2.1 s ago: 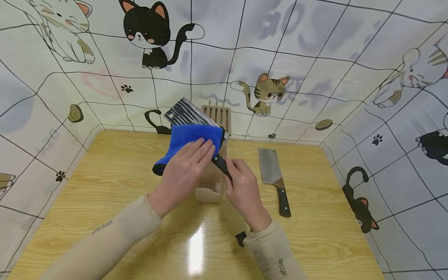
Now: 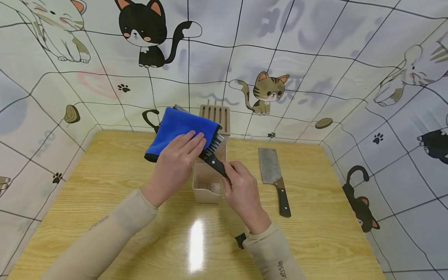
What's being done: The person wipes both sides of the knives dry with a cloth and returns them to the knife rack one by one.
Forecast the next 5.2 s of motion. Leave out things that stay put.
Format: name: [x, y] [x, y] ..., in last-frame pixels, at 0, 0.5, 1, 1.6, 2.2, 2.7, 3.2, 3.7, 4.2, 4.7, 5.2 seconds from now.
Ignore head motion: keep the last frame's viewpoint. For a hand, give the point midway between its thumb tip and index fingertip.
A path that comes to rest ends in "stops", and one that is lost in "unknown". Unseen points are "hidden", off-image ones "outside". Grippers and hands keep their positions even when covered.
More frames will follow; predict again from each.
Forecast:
blue cloth with black trim: [178, 128] [173, 128] [168, 124] [150, 115] [149, 117] [162, 127] [178, 135] [185, 136] [171, 127] [167, 131] [181, 140]
cleaver with black striped blade and black handle: [209, 152] [207, 149] [205, 147] [203, 145] [204, 145] [204, 146] [209, 156] [212, 162] [205, 149] [207, 147] [215, 160]
left hand: [203, 145] [198, 144] [191, 138] [171, 124] [170, 126] [188, 138] [204, 150] [209, 154] [194, 142] [191, 147] [205, 159]

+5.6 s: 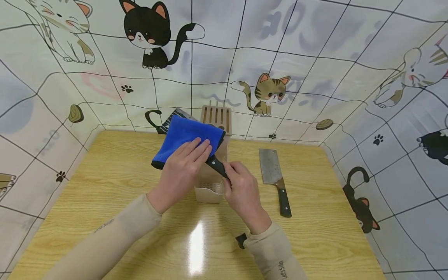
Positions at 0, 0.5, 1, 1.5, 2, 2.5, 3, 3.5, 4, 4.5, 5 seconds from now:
blue cloth with black trim: [186, 135] [169, 124] [158, 116] [165, 122] [178, 129] [186, 135] [182, 128] [190, 133] [177, 124] [165, 118] [160, 117]
cleaver with black striped blade and black handle: [212, 160] [206, 147] [205, 145] [206, 146] [210, 148] [214, 160] [211, 153] [214, 162] [208, 149] stops
left hand: [207, 152] [190, 139] [176, 129] [185, 136] [200, 146] [209, 154] [204, 145] [211, 152] [197, 140] [183, 133] [176, 131]

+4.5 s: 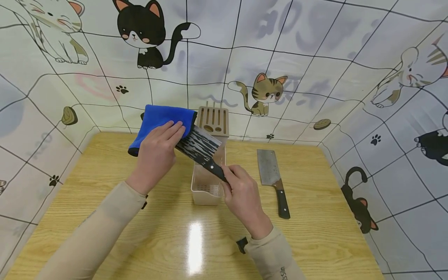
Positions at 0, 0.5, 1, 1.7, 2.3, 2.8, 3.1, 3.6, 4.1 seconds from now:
blue cloth with black trim: [160, 119] [155, 118] [162, 127] [173, 131] [157, 113] [167, 102] [168, 104] [183, 119] [172, 107]
left hand: [179, 134] [172, 132] [185, 143] [194, 148] [170, 124] [168, 117] [178, 122] [196, 136] [183, 123]
right hand: [223, 171] [227, 172] [227, 169] [228, 170] [230, 171] [227, 178] [227, 178] [231, 178] [232, 179]

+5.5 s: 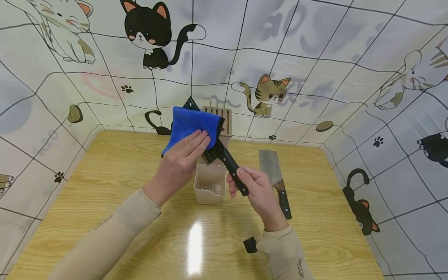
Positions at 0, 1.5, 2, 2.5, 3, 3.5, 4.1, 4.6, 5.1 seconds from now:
blue cloth with black trim: [192, 126] [192, 131] [187, 138] [169, 135] [147, 146] [135, 158] [133, 167] [133, 171] [135, 174]
cleaver with black striped blade and black handle: [216, 149] [222, 145] [220, 135] [218, 139] [217, 142] [218, 142] [223, 138] [228, 130] [228, 123]
left hand: [206, 143] [208, 151] [201, 156] [175, 150] [153, 157] [146, 168] [149, 172] [157, 171] [193, 157]
right hand: [235, 175] [238, 170] [238, 168] [241, 166] [241, 169] [242, 168] [245, 159] [251, 148] [253, 139]

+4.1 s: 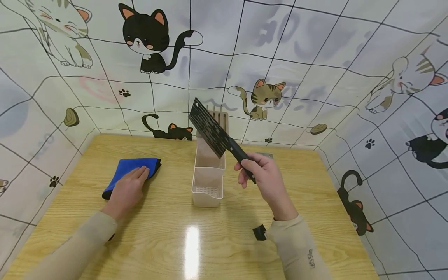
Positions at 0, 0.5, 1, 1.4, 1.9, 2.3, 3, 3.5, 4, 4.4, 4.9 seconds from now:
cleaver with black striped blade and black handle: [220, 141] [225, 133] [225, 126] [227, 121] [227, 119] [223, 118] [221, 116] [215, 111] [211, 111] [208, 110] [206, 106]
left hand: [146, 175] [155, 174] [191, 160] [199, 159] stops
right hand: [242, 161] [248, 151] [250, 142] [252, 135] [250, 130] [248, 125] [246, 118] [235, 100] [226, 94] [220, 90] [216, 88]

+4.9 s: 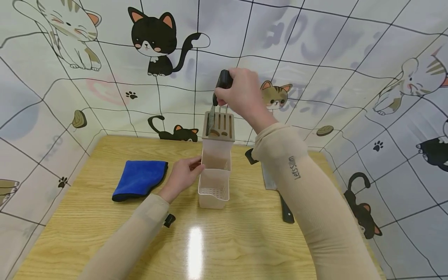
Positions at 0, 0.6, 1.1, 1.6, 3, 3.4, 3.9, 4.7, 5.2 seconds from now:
right hand: [224, 90] [219, 93] [214, 95] [212, 96] [210, 105] [208, 108] [208, 108] [213, 114] [224, 123]

